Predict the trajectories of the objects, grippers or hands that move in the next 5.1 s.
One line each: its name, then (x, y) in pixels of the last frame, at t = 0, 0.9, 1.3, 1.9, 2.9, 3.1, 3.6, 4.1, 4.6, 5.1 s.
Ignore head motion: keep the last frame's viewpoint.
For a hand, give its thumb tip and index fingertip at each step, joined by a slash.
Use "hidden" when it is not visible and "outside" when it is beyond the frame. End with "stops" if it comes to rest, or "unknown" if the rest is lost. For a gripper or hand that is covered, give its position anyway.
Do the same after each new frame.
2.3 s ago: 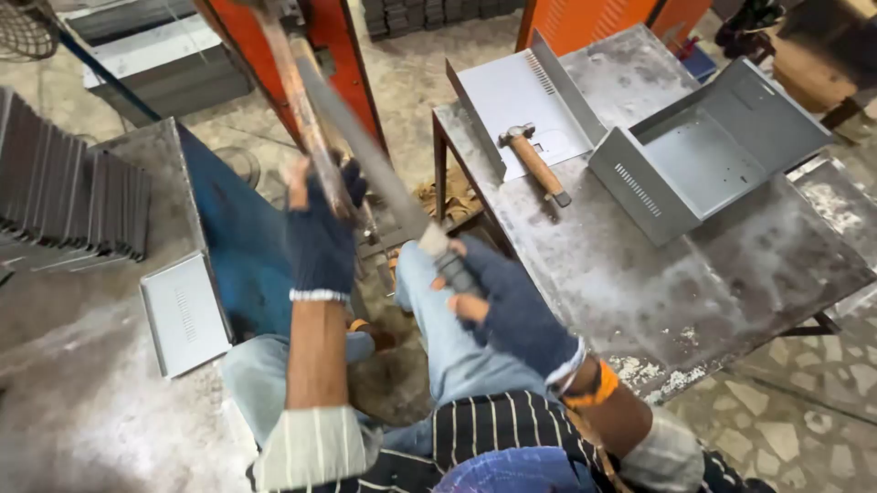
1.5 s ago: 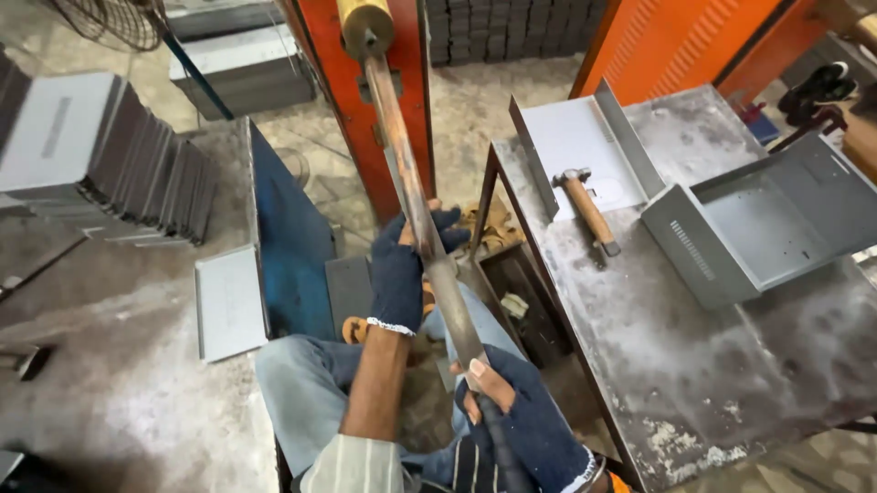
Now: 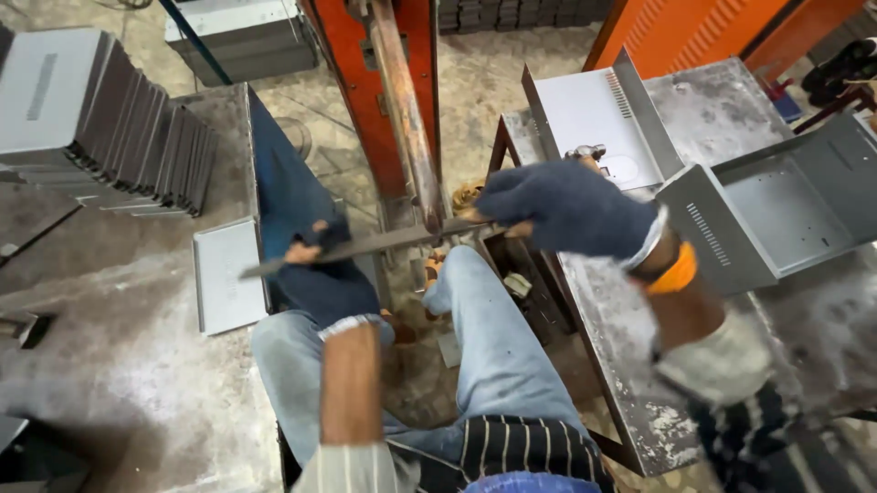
flat metal file with black handle: (404, 237) (451, 278) (462, 298) (461, 288) (465, 290) (471, 218) (616, 223) (590, 188) (556, 197) (556, 197)
left hand: (319, 249)/(313, 249) (397, 146)/(424, 141) (431, 175)/(459, 170) (414, 161)/(436, 143) (415, 160)/(438, 148) (409, 114)/(434, 104) (429, 263)/(414, 252) (427, 257)/(410, 247) (250, 301)/(193, 287) (112, 464)/outside
right hand: (512, 225)/(475, 213) (462, 307)/(460, 327) (477, 328)/(453, 335) (469, 306)/(446, 315) (468, 302)/(444, 316) (481, 244)/(466, 260) (608, 237)/(608, 251) (583, 215)/(588, 198) (396, 329)/(385, 296) (348, 362)/(334, 339)

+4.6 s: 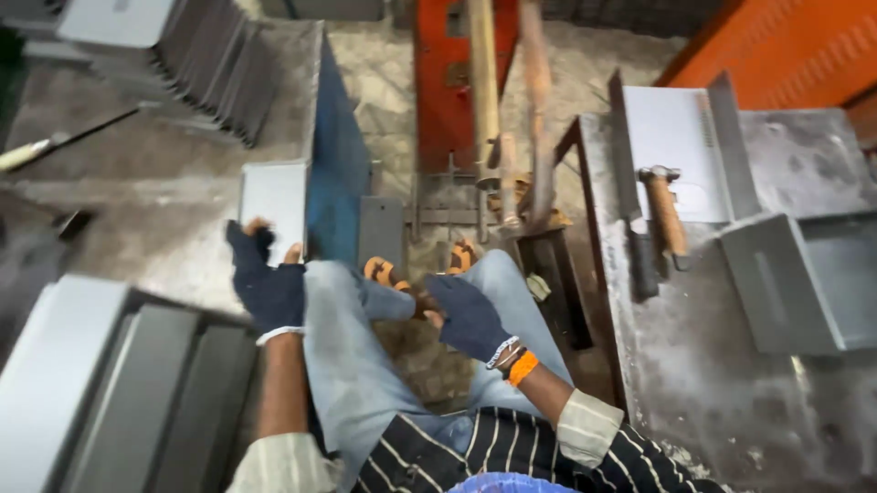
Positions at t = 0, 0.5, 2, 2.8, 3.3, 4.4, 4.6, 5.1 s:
large grey sheet-metal chassis: (58, 383) (45, 399) (716, 230) (593, 187) (592, 186) (573, 204) (579, 196) (610, 136)
small grey vented end panel: (274, 210) (274, 210) (274, 210) (277, 205) (391, 268) (439, 252) (444, 243) (477, 175)
left hand: (299, 248)/(250, 220) (138, 368)/(23, 378) (592, 296)/(586, 285) (316, 214)/(304, 206) (408, 295)/(419, 284) (426, 250)/(457, 259) (440, 254)/(468, 246) (519, 280)/(463, 171)
right hand: (431, 311)/(429, 276) (381, 332)/(372, 306) (615, 304)/(604, 289) (538, 320)/(554, 288) (524, 307)/(543, 277) (524, 334)/(534, 286) (520, 320)/(532, 286) (545, 256)/(562, 220)

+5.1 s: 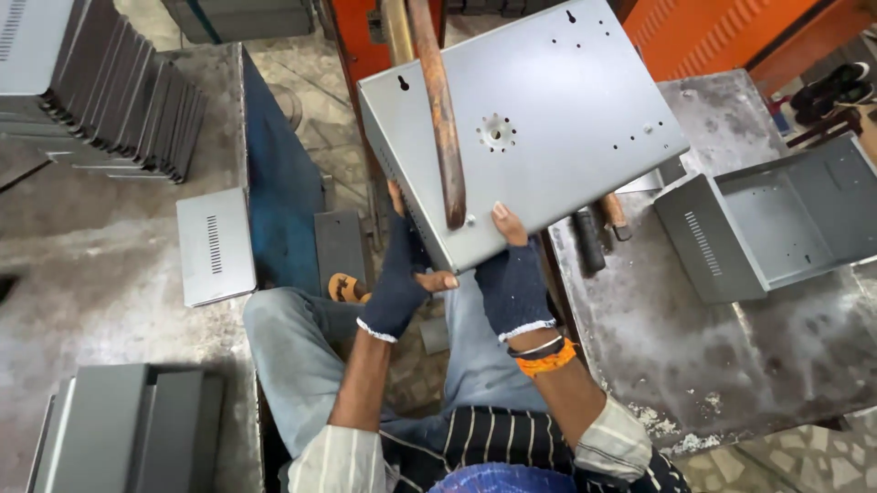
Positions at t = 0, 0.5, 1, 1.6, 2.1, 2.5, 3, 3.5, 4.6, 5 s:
large grey sheet-metal chassis: (518, 130) (516, 110) (513, 110) (517, 109) (517, 110) (519, 113) (521, 132) (506, 157) (510, 125) (497, 136)
small grey vented end panel: (400, 185) (402, 154) (401, 153) (402, 152) (399, 150) (395, 156) (436, 210) (488, 280) (509, 240) (475, 257)
left hand: (460, 283)/(389, 181) (460, 256)/(390, 154) (456, 250)/(387, 155) (461, 246)/(392, 152) (456, 249)/(392, 157) (452, 255)/(391, 161) (425, 249)/(393, 187) (391, 237)/(405, 201) (409, 220)/(408, 190) (529, 334)/(542, 309)
right hand: (485, 252)/(494, 214) (493, 205)/(486, 185) (487, 206)/(485, 181) (498, 196)/(488, 177) (489, 199)/(487, 176) (498, 194)/(482, 185) (513, 229)/(508, 211) (581, 204)/(581, 159) (591, 174)/(561, 163) (575, 194)/(567, 150)

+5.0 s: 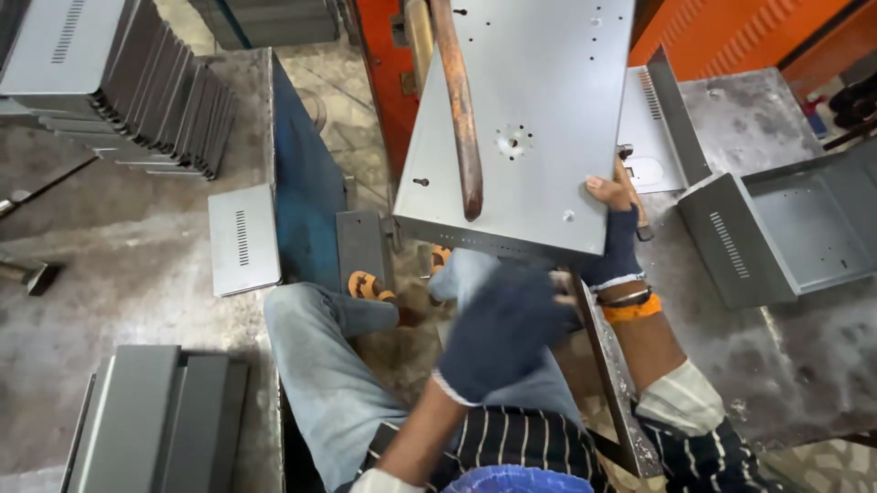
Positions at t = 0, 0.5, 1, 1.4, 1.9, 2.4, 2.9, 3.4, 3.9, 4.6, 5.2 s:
large grey sheet-metal chassis: (518, 130) (511, 135) (529, 121) (527, 113) (512, 121) (454, 137) (426, 133) (527, 159) (538, 207) (595, 174) (590, 161)
small grey vented end panel: (493, 244) (504, 251) (538, 236) (557, 221) (527, 233) (455, 255) (411, 251) (489, 256) (442, 238) (463, 234) (461, 235)
left hand: (546, 325)/(560, 300) (432, 265)/(430, 230) (448, 235)/(431, 189) (461, 246)/(451, 211) (432, 241)/(413, 207) (366, 246)/(378, 242) (320, 242)/(338, 248) (425, 225)/(400, 211) (464, 189)/(439, 143) (475, 240)/(452, 184) (473, 234)/(450, 182)
right hand: (596, 188)/(588, 145) (593, 187)/(585, 151) (618, 153)/(581, 143) (618, 132)/(584, 128) (602, 149)/(583, 150) (533, 189)/(529, 162) (524, 179)/(506, 173) (578, 208)/(562, 191) (488, 163)/(503, 166) (494, 174)/(523, 189) (505, 191)/(519, 189)

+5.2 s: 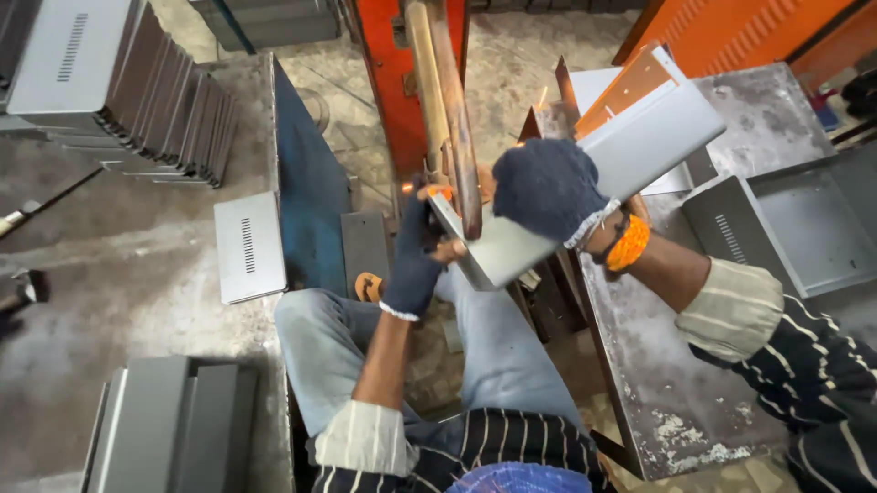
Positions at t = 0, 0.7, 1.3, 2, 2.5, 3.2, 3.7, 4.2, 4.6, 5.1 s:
large grey sheet-metal chassis: (582, 171) (572, 180) (497, 315) (325, 202) (333, 203) (331, 213) (344, 181) (346, 192) (348, 261) (777, 322)
small grey vented end panel: (456, 246) (453, 252) (496, 317) (482, 227) (486, 231) (489, 225) (494, 206) (495, 227) (501, 274) outside
left hand: (468, 246)/(445, 194) (401, 217)/(440, 194) (375, 296)/(397, 308) (418, 182)/(398, 189) (423, 187)/(404, 194) (424, 203)/(412, 201) (434, 160)/(418, 155) (439, 174)/(422, 175) (439, 238)/(427, 239) outside
right hand: (498, 203)/(513, 200) (495, 195)/(506, 188) (581, 237)/(566, 231) (464, 259)/(480, 194) (468, 256)/(487, 196) (473, 261)/(491, 196) (505, 173)/(487, 149) (503, 206)/(500, 173) (526, 224)/(511, 191) outside

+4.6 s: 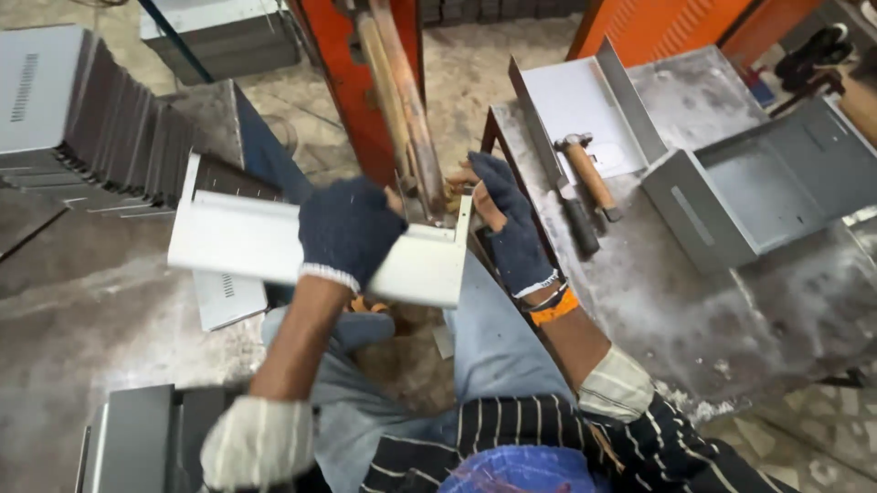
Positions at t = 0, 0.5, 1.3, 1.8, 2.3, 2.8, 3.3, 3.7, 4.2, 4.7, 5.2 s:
large grey sheet-metal chassis: (318, 246) (731, 250) (807, 159) (717, 176) stops
large grey sheet-metal chassis: (134, 441) (134, 441) (134, 441) (134, 464) (17, 444) (546, 81) (494, 167) (484, 161) (489, 157) (489, 166) (487, 175)
small grey vented end panel: (463, 240) outside hidden hidden hidden hidden hidden hidden hidden hidden hidden
small grey vented end panel: (229, 294) (229, 294) (229, 294) (229, 294) (229, 294) (229, 294) (229, 294) (229, 294) (199, 243) (207, 273) (365, 277)
left hand: (402, 213)/(391, 216) (838, 363)/(850, 283) (569, 277)/(580, 263) (200, 447)/(61, 469) (159, 406)/(138, 347) (476, 253)/(482, 232) (452, 274)/(454, 261) (267, 241)/(228, 234) (252, 271)/(160, 279) (244, 273)/(277, 256) (383, 290)/(403, 301)
right hand: (478, 187)/(463, 160) outside (723, 198)/(722, 198) (330, 348)/(307, 326) (210, 380)/(130, 328) (482, 239)/(491, 214) (484, 260)/(472, 247) (481, 265)/(469, 260) (484, 253)/(469, 254) (467, 297)/(473, 262) (477, 303)/(466, 265)

